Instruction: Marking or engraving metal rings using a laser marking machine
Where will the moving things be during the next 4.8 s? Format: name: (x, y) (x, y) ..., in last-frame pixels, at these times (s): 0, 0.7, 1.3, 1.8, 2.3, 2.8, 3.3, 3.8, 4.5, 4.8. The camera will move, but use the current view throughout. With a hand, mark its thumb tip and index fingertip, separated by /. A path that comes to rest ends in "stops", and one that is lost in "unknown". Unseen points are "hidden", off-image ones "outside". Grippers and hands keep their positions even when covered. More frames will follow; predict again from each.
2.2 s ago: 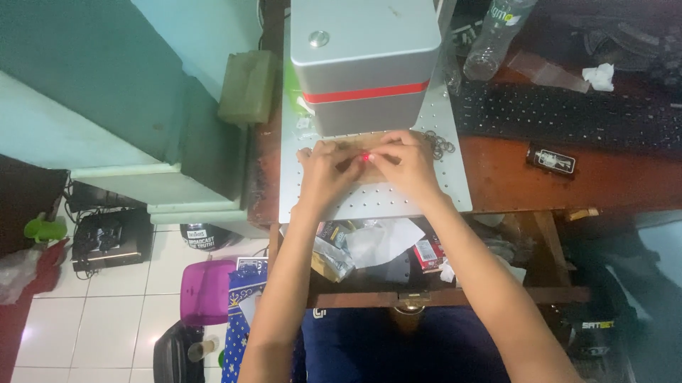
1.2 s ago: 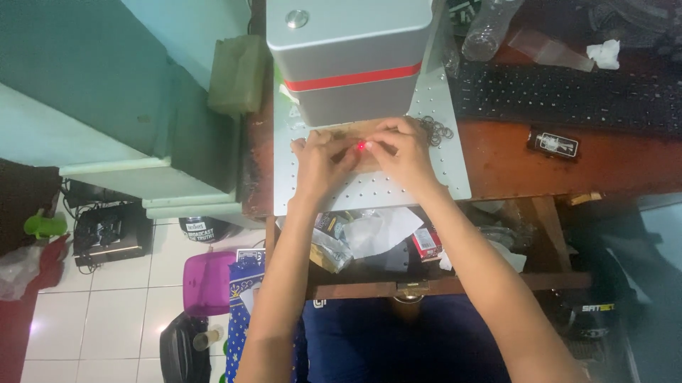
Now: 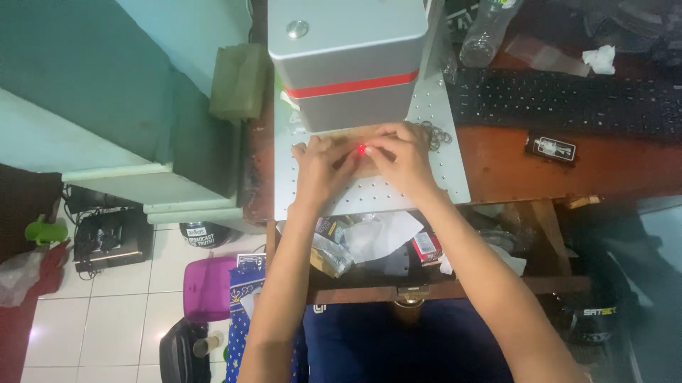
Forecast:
small metal ring: (361, 149) (379, 246) (426, 139) hidden hidden hidden hidden hidden hidden hidden
small metal ring: hidden hidden hidden (345, 220) (360, 196) (366, 169) (359, 151) stops
left hand: (359, 154)/(357, 148) (376, 251)/(378, 239) (327, 190)/(341, 189) (316, 188)/(338, 171) (331, 179)/(341, 178) (363, 172)/(364, 166) (349, 153)/(346, 150) (354, 153)/(355, 150) stops
right hand: (367, 148)/(368, 144) (382, 249)/(388, 242) (424, 140)/(429, 137) (352, 224)/(351, 214) (364, 199)/(362, 192) (372, 170)/(372, 164) (369, 147)/(369, 143) (372, 148)/(374, 141) (369, 152)/(371, 148) (370, 151)/(371, 146)

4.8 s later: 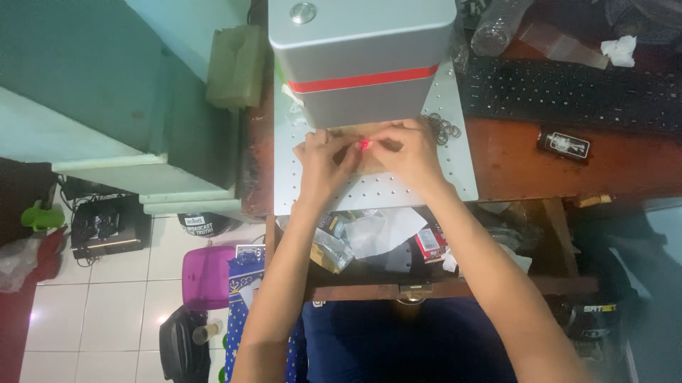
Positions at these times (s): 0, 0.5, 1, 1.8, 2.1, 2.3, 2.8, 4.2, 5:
small metal ring: (364, 144) (364, 145) (365, 144) (365, 143) (428, 123) hidden hidden hidden hidden
small metal ring: hidden hidden hidden hidden hidden hidden (346, 158) (362, 159) (372, 209)
left hand: (360, 147)/(360, 141) (359, 148)/(360, 143) (358, 149)/(359, 143) (359, 150)/(359, 143) (344, 143)/(345, 140) (317, 151)/(323, 131) (337, 159)/(349, 126) (351, 160)/(355, 149) (362, 204)/(366, 209)
right hand: (373, 144)/(374, 140) (371, 146)/(374, 140) (373, 148)/(373, 141) (375, 145)/(374, 139) (418, 122)/(422, 118) (413, 123)/(421, 120) (355, 165)/(349, 157) (368, 156)/(368, 152) (373, 202)/(374, 206)

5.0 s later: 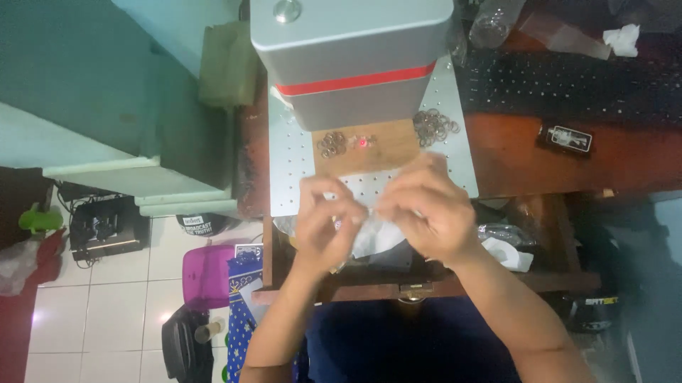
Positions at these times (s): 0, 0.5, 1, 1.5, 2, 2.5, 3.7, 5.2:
small metal ring: (371, 213) (376, 237) (356, 148) (361, 145) (362, 147) (364, 147) (362, 146) (435, 115)
left hand: (361, 208)/(365, 213) (360, 229)/(368, 238) (351, 152)/(352, 148) (358, 146)/(361, 141) (356, 146)/(359, 141) (356, 149)/(365, 141) (358, 146)/(360, 141) (360, 143)/(358, 137)
right hand: (372, 206)/(373, 210) (375, 235)/(375, 231) (366, 149)/(365, 147) (367, 144)/(367, 141) (404, 110)/(411, 108) (489, 67)/(492, 58) (369, 141)/(366, 137) (431, 117)/(438, 115)

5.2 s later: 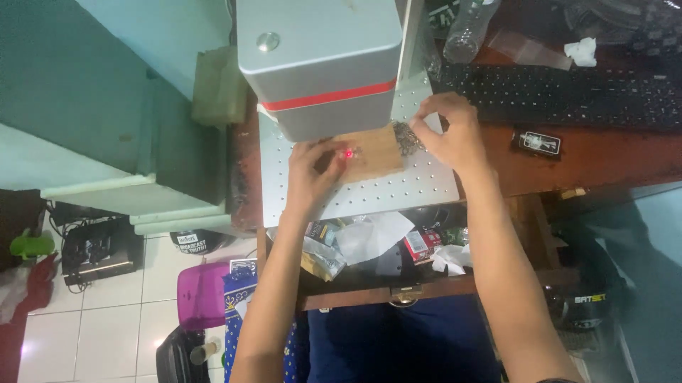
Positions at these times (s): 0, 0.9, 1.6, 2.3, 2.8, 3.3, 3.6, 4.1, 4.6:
small metal ring: hidden hidden (338, 148) (339, 151) (338, 152) (338, 153) (338, 157) (349, 227) (352, 260)
left hand: (343, 149)/(342, 143) (295, 137)/(311, 132) (335, 146)/(338, 140) (340, 152)/(339, 147) (334, 152)/(335, 150) (334, 155)/(336, 149) (337, 158)/(336, 153) (342, 229)/(346, 229) (346, 260)/(349, 260)
right hand: (409, 122)/(415, 121) (331, 161)/(330, 150) (345, 155)/(347, 147) (345, 155)/(344, 147) (344, 154)/(341, 146) (346, 151)/(345, 146) (342, 155)/(342, 152) (356, 221)/(352, 230) (354, 251)/(356, 254)

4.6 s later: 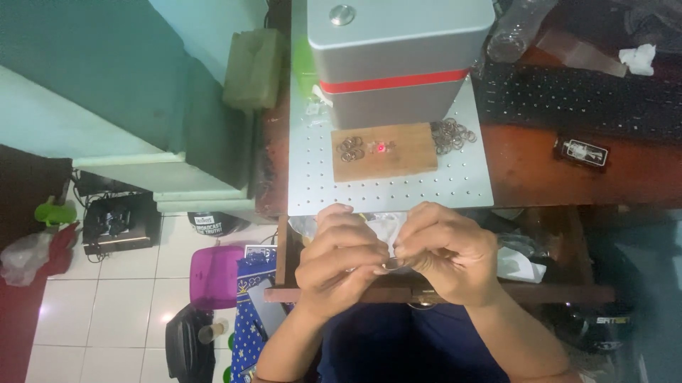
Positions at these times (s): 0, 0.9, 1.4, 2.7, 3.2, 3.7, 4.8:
small metal ring: (391, 263) (390, 267) (395, 266) (400, 283) (388, 255) (378, 221) (382, 146)
left hand: (385, 263)/(388, 262) (389, 268)/(391, 263) (397, 269)/(395, 254) (389, 284)/(390, 273) (376, 250)/(377, 248) (371, 222)/(374, 219) (375, 143)/(378, 138)
right hand: (394, 254)/(396, 257) (402, 270)/(402, 266) (403, 274)/(407, 260) (416, 284)/(413, 273) (398, 263)/(400, 250) (384, 222)/(385, 219) (384, 139)/(384, 134)

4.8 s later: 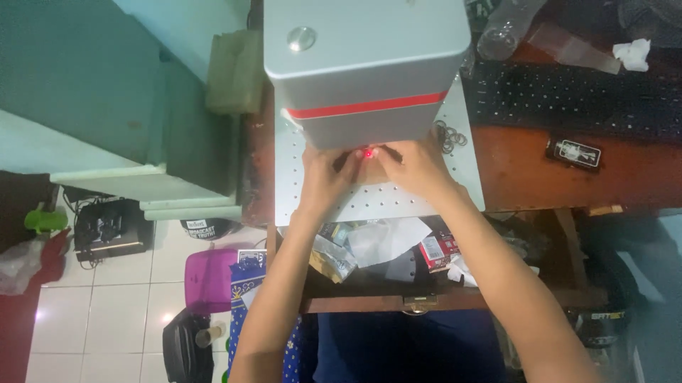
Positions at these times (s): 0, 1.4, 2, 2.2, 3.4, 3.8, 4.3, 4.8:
small metal ring: (369, 152) (369, 155) (371, 155) (370, 155) (438, 131) hidden hidden hidden
left hand: (361, 150)/(365, 143) (359, 158)/(362, 153) (359, 159)/(362, 154) (360, 160)/(362, 154) (340, 143)/(343, 138) (297, 142)/(318, 124) (329, 141)/(339, 131) (355, 167)/(355, 161)
right hand: (371, 145)/(371, 139) (374, 155)/(372, 149) (377, 154)/(374, 149) (377, 153)/(375, 150) (439, 129)/(446, 129) (346, 167)/(343, 154) (353, 148)/(354, 147) (365, 155)/(360, 153)

